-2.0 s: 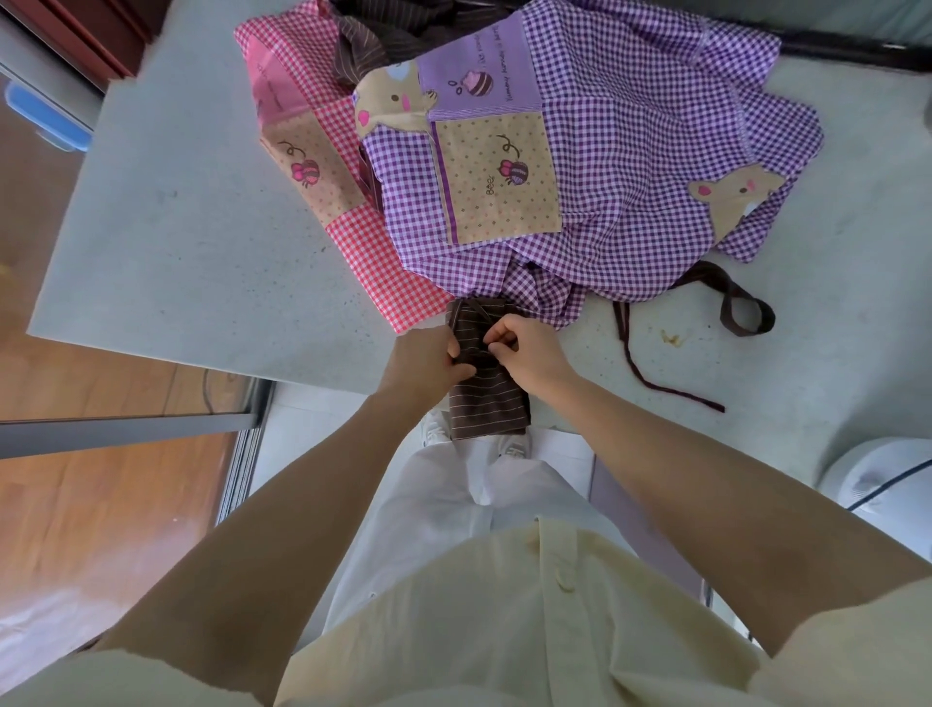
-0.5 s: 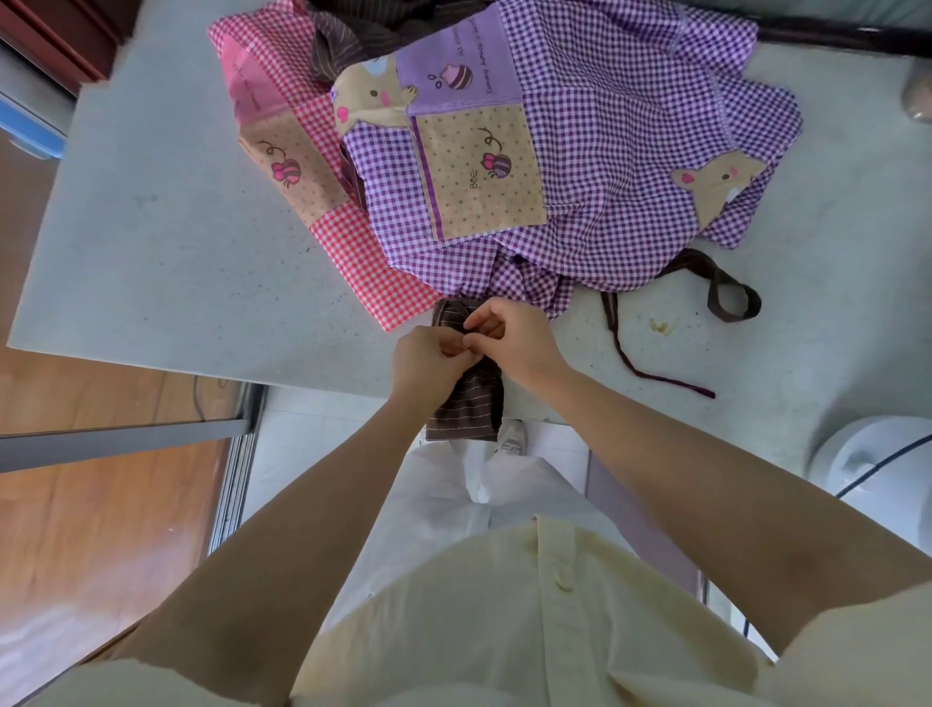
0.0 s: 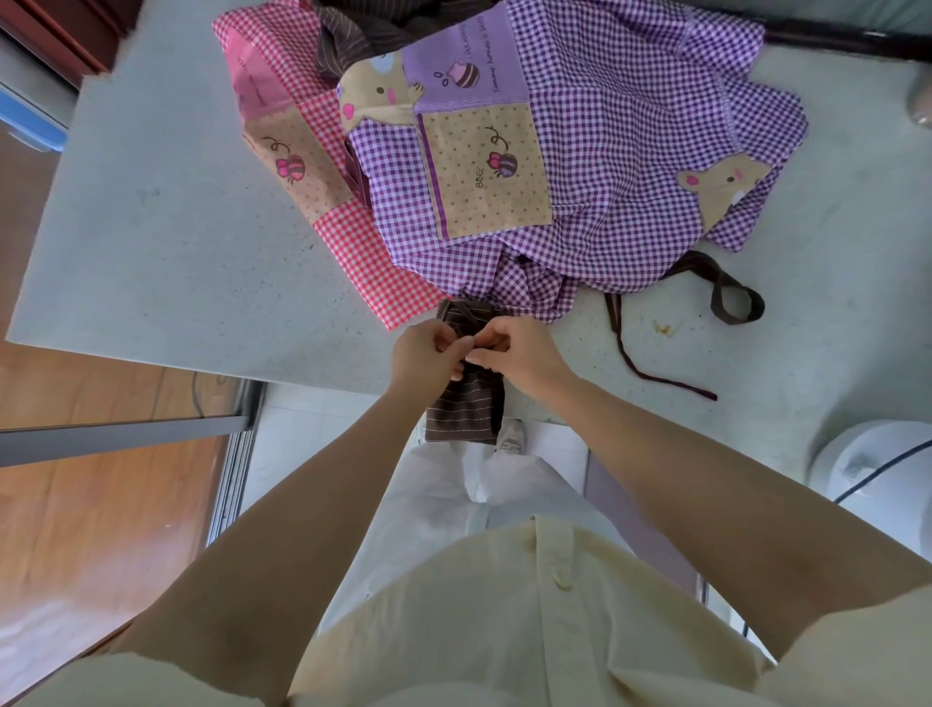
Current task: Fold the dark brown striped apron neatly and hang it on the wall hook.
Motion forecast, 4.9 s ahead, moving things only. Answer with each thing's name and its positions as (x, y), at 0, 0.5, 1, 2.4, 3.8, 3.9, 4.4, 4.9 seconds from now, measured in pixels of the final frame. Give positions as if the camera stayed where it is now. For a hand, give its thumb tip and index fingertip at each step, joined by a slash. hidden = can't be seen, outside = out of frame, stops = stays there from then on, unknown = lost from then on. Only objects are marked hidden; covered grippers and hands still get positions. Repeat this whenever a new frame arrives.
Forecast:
folded dark brown striped apron: (469, 378) (473, 377) (473, 376) (465, 376) (544, 257) (568, 263) (710, 218) (849, 180)
left hand: (468, 333)/(460, 345) (464, 346)/(459, 348) (457, 340)/(452, 338) (447, 368)/(428, 361) (538, 164)/(525, 178) (587, 167)/(563, 183) (716, 140)/(677, 164) (913, 59)/(866, 76)
right hand: (468, 351)/(471, 342) (471, 345)/(478, 338) (470, 346)/(464, 355) (493, 405)/(466, 349) (534, 225)/(561, 202) (557, 243)/(573, 213) (759, 157)/(738, 191) (907, 128)/(900, 189)

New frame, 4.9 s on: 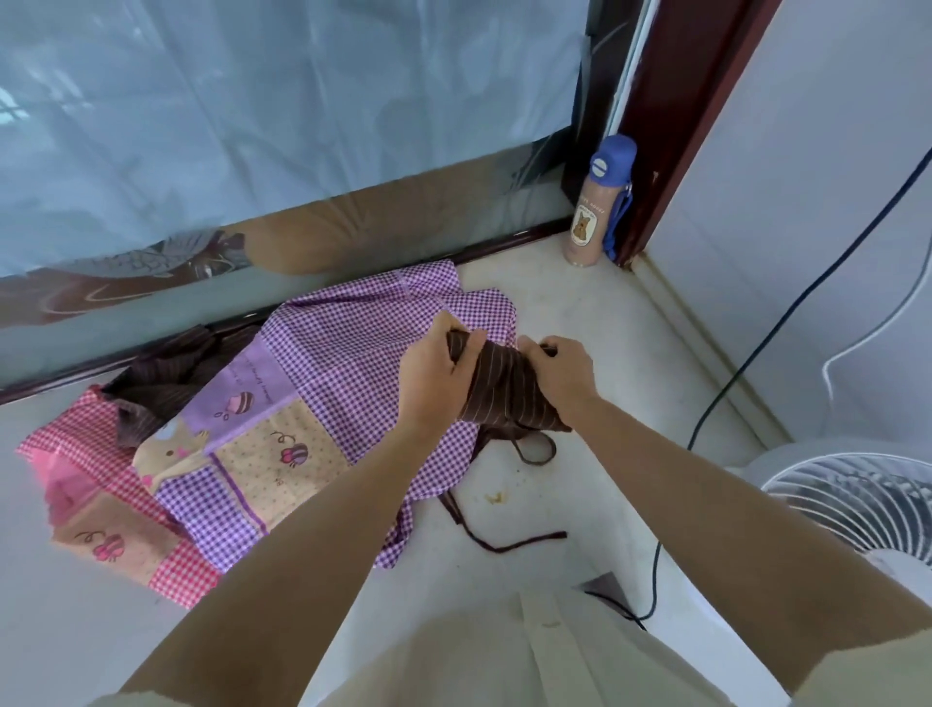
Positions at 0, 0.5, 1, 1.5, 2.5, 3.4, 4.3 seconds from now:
folded dark brown striped apron: (502, 383) (513, 394) (620, 308) (863, 125) hidden hidden hidden
left hand: (474, 326)/(462, 337) (537, 363)/(529, 359) (621, 309)/(617, 283) (828, 154)/(790, 146) unknown
right hand: (520, 333)/(540, 368) (544, 298)/(558, 299) (647, 255)/(641, 254) (860, 134)/(892, 106) unknown

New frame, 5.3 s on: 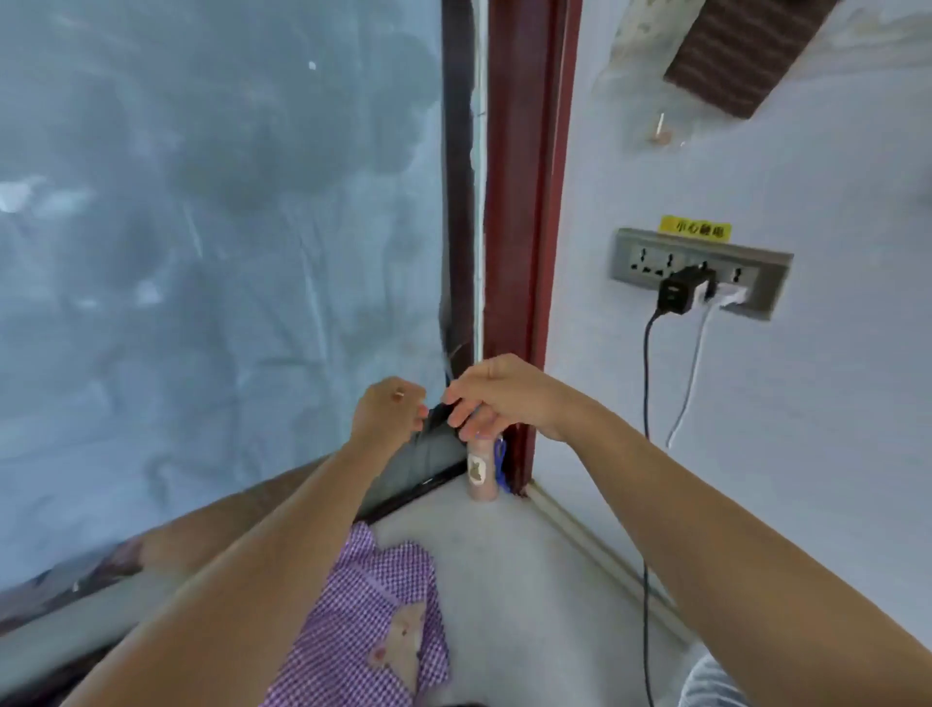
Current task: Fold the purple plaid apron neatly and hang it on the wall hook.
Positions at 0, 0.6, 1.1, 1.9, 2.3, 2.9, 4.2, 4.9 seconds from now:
purple plaid apron: (364, 620) (364, 620) (116, 696) outside outside outside outside outside
left hand: (421, 391)/(426, 399) outside outside outside outside outside outside outside
right hand: (454, 386)/(450, 405) outside/(310, 704) outside/(207, 698) outside outside outside outside outside

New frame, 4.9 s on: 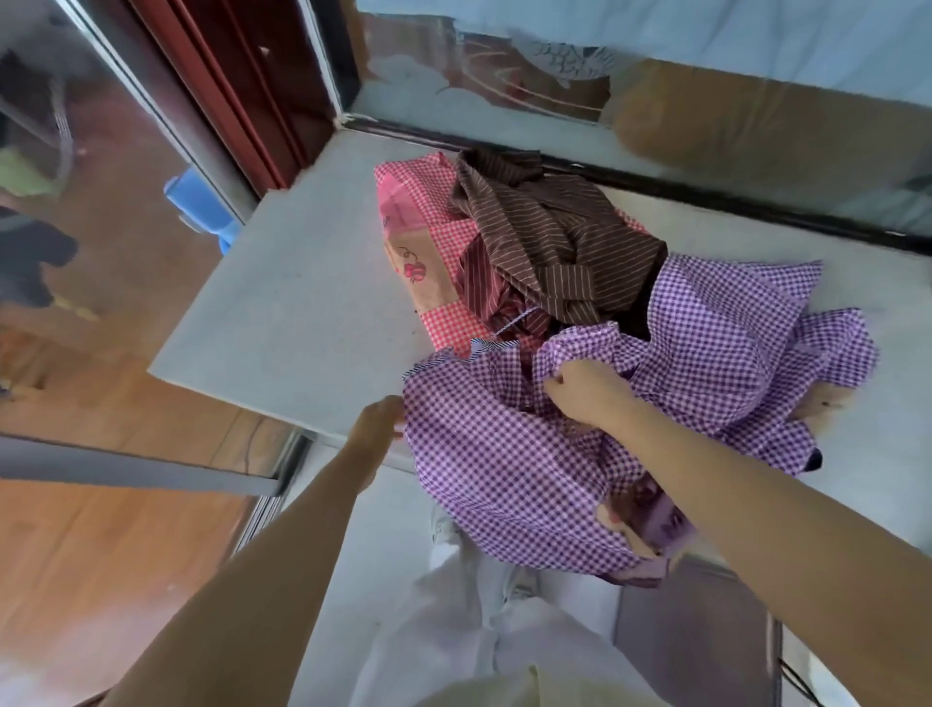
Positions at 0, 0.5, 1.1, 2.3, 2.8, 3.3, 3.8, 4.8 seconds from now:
purple plaid apron: (626, 415) (629, 403) (611, 409) (619, 531) (385, 626) (428, 606) (436, 673) (450, 655)
left hand: (406, 406)/(422, 407) (443, 429)/(418, 399) (408, 383)/(402, 377) (434, 596)/(424, 608) (277, 554)/(293, 541) (292, 485)/(290, 482) (328, 592)/(304, 599) (353, 483)/(360, 474)
right hand: (543, 380)/(566, 400) (512, 422)/(514, 379) (516, 358)/(531, 359) (542, 660)/(544, 642) (481, 533)/(488, 536) (635, 506)/(640, 529) (564, 648)/(586, 632) (535, 554)/(534, 577)

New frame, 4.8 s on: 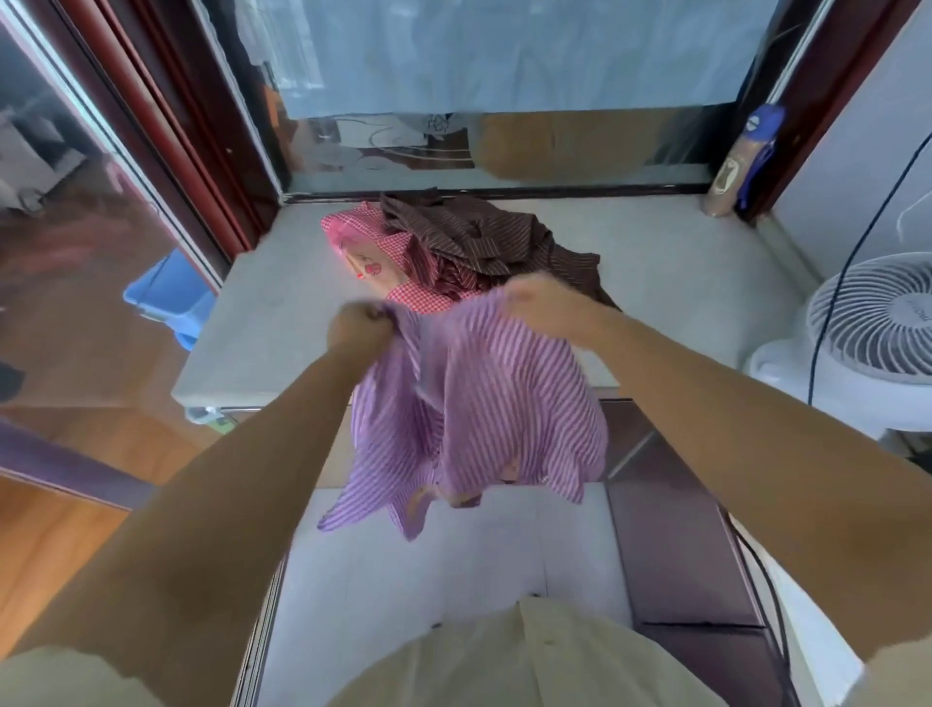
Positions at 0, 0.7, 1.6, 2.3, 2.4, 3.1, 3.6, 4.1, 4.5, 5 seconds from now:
purple plaid apron: (473, 408) (487, 465) (481, 438) (498, 435) (500, 481) (503, 487) (494, 481) (501, 456) (528, 440) (522, 458)
left hand: (386, 324)/(387, 329) (371, 385)/(370, 399) (363, 384)/(361, 382) (374, 384)/(388, 395) (366, 416)/(387, 424) (439, 390)/(455, 401) (439, 374)/(459, 376) (426, 384)/(427, 393) (361, 434)/(349, 414) (493, 404)/(478, 410)
right hand: (497, 300)/(503, 323) (561, 375)/(574, 380) (572, 349)/(572, 358) (542, 339)/(544, 357) (553, 434)/(547, 447) (493, 388)/(467, 392) (481, 389)/(478, 403) (497, 373)/(504, 387) (528, 364)/(534, 378) (514, 374)/(516, 384)

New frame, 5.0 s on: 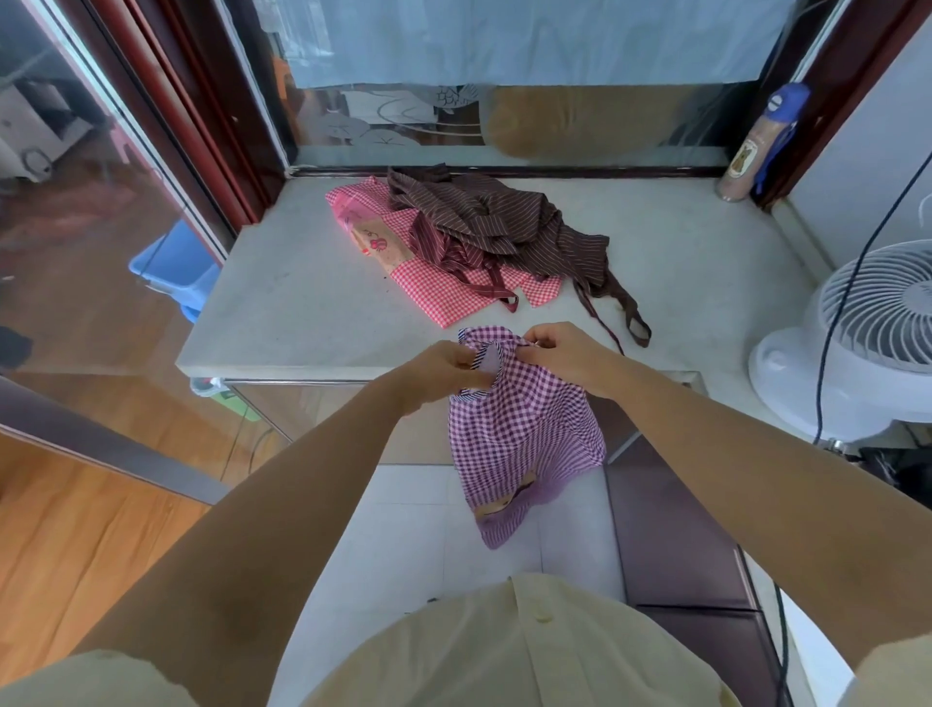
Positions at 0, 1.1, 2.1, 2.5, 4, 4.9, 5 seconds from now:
purple plaid apron: (521, 434) (539, 429) (494, 447) (472, 464) (440, 425) (414, 383) (417, 394)
left hand: (495, 379)/(479, 386) (366, 409)/(342, 384) (468, 336)/(479, 332) (451, 359)/(459, 382) (352, 313)/(385, 296) (333, 287)/(352, 269) (393, 308)/(407, 273)
right hand: (516, 351)/(519, 361) (542, 345)/(551, 359) (583, 440)/(595, 438) (541, 439)/(541, 430) (476, 401)/(490, 394) (450, 355)/(458, 369) (441, 355)/(457, 360)

